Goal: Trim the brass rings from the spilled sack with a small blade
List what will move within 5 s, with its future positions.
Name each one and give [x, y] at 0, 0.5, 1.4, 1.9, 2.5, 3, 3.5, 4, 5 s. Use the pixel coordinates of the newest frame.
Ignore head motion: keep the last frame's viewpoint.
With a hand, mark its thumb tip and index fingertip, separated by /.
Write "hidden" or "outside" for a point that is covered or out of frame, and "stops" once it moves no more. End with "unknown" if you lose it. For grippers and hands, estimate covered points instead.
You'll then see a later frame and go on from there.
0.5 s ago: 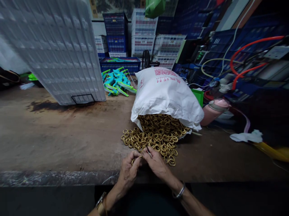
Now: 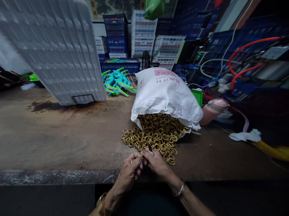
small blade with white-wrapped handle: [150, 150] [143, 158] [144, 134] [149, 134] [147, 146] [146, 146] [144, 150] [139, 152] [121, 128]
handful of brass rings: [133, 162] [132, 161] [130, 170] [132, 164] [127, 154] [131, 157] [130, 156] [128, 159] [112, 168]
brass ring: hidden hidden hidden [144, 136] [138, 150] [139, 150] [139, 151] [135, 154] hidden
left hand: [141, 156]/[142, 162] [141, 156]/[139, 160] [133, 157]/[135, 159] [135, 152]/[135, 155] [137, 147]/[136, 151] [138, 150]/[139, 155] [136, 149]/[137, 155] [136, 153]/[134, 161] [114, 155]/[115, 158]
right hand: [143, 150]/[145, 159] [148, 162]/[142, 160] [144, 136]/[146, 134] [146, 134]/[146, 136] [139, 147]/[141, 149] [139, 146]/[140, 151] [143, 151]/[141, 154] [146, 154]/[141, 153] [124, 131]/[124, 131]

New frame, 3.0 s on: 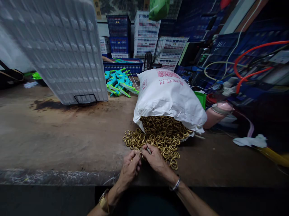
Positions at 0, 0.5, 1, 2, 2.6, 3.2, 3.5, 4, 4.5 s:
small blade with white-wrapped handle: [149, 149] [146, 153] [141, 154] [122, 129] [136, 141] [146, 152] [148, 154] [143, 158] [143, 157]
handful of brass rings: [133, 159] [132, 159] [130, 161] [113, 171] [124, 162] [133, 164] [136, 167] [134, 171] [134, 172]
brass ring: hidden hidden hidden hidden [133, 155] [140, 155] [143, 156] [140, 160] [139, 159]
left hand: [140, 153]/[141, 157] [139, 152]/[139, 158] [138, 156]/[136, 163] [115, 157]/[117, 160] [130, 158]/[131, 151] [141, 158]/[142, 160] [146, 158]/[144, 166] [141, 160]/[139, 169] [142, 160]/[141, 168]
right hand: [141, 148]/[142, 154] [145, 154]/[142, 156] [148, 157]/[143, 156] [126, 132]/[126, 132] [130, 151]/[130, 151] [140, 152]/[141, 158] [143, 152]/[143, 159] [140, 157]/[140, 164] [139, 156]/[139, 163]

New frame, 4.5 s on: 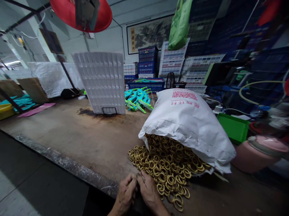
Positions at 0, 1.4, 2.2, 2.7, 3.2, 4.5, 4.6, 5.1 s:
small blade with white-wrapped handle: [142, 176] [138, 181] [143, 169] [142, 162] hidden [146, 172] [146, 170] [142, 178]
handful of brass rings: [128, 187] [121, 181] [122, 198] [120, 190] [127, 182] [130, 179] stops
brass ring: [137, 176] [131, 176] [130, 185] hidden hidden hidden hidden hidden
left hand: [138, 177]/[136, 186] [131, 175]/[129, 183] [126, 184]/[126, 191] [124, 181]/[128, 181] [130, 169]/[131, 172] [138, 174]/[137, 182] [137, 173]/[137, 182] [137, 172]/[135, 180]
right hand: [138, 173]/[137, 181] [142, 188]/[135, 185] [148, 174]/[143, 172] [144, 164]/[143, 166] unknown

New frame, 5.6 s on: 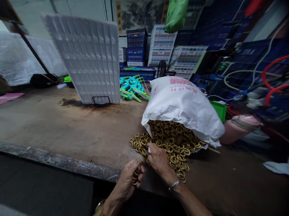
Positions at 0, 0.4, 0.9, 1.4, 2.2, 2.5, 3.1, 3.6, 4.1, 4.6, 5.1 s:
small blade with white-wrapped handle: [148, 149] [142, 145] [145, 145] [153, 144] [151, 150] [151, 154] [151, 153] [151, 153] [152, 153] [150, 157] [143, 160]
handful of brass rings: [136, 176] [130, 175] [131, 173] [132, 154] [135, 159] [136, 160] [136, 160] [133, 162] [134, 165] [133, 165] [132, 163]
brass ring: hidden hidden hidden hidden [144, 155] [144, 156] [144, 155] [142, 157] [143, 158] [141, 157] [138, 160]
left hand: [139, 160]/[141, 168] [135, 161]/[137, 160] [137, 160]/[135, 162] [140, 148]/[140, 150] [144, 154]/[144, 158] [144, 156]/[144, 161] [144, 155]/[142, 162] [142, 156]/[142, 163] [141, 157]/[142, 162] [139, 156]/[138, 161] [138, 157]/[138, 161]
right hand: [151, 152]/[147, 150] [146, 146]/[144, 146] [149, 147]/[146, 146] [149, 142]/[147, 146] [144, 150]/[144, 154] [144, 151]/[144, 157] [143, 152]/[144, 156] [143, 153]/[144, 158] [144, 152]/[144, 158] [145, 155]/[143, 159] [150, 165]/[142, 162]

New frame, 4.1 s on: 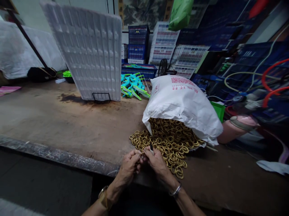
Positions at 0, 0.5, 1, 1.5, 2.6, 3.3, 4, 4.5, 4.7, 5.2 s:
small blade with white-wrapped handle: [152, 149] [150, 154] [143, 157] [144, 156] [138, 144] [146, 140] [151, 148] [152, 148] [153, 146] [152, 150]
handful of brass rings: [135, 161] [134, 161] [133, 159] [131, 159] [126, 173] [127, 172] [133, 158] [133, 152] [132, 152] [133, 156]
brass ring: [143, 154] [141, 154] [138, 156] [139, 156] [130, 163] [132, 163] hidden hidden hidden hidden
left hand: [141, 153]/[142, 158] [139, 152]/[139, 157] [139, 153]/[138, 157] [139, 154]/[137, 160] [130, 159]/[132, 163] [133, 160]/[133, 158] [137, 149]/[136, 150] [142, 147]/[141, 149] [141, 148]/[140, 148] [143, 152]/[142, 158]
right hand: [144, 149]/[143, 155] [145, 152]/[143, 155] [150, 161]/[142, 158] [148, 160]/[142, 159] [145, 146]/[139, 141] [147, 142]/[144, 142] [147, 147]/[143, 147] [147, 147]/[143, 147] [147, 148]/[144, 149] [145, 149]/[144, 153]

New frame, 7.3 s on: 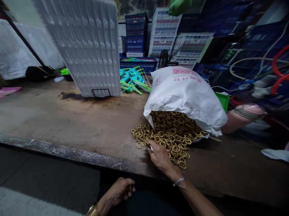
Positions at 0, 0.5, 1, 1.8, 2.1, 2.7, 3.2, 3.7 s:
small blade with white-wrapped handle: [150, 148] [135, 147] [135, 147] [154, 146] [153, 146] [149, 152] [146, 153] [145, 145]
brass ring: hidden hidden hidden [144, 150] [146, 151] [146, 152] [142, 152] [143, 158]
right hand: [151, 149]/[146, 146] [142, 148]/[138, 144] [142, 147]/[139, 145] [147, 147]/[148, 151] [146, 146]/[149, 151] [151, 154]/[147, 155] [151, 156]/[146, 155] [151, 148]/[146, 146]

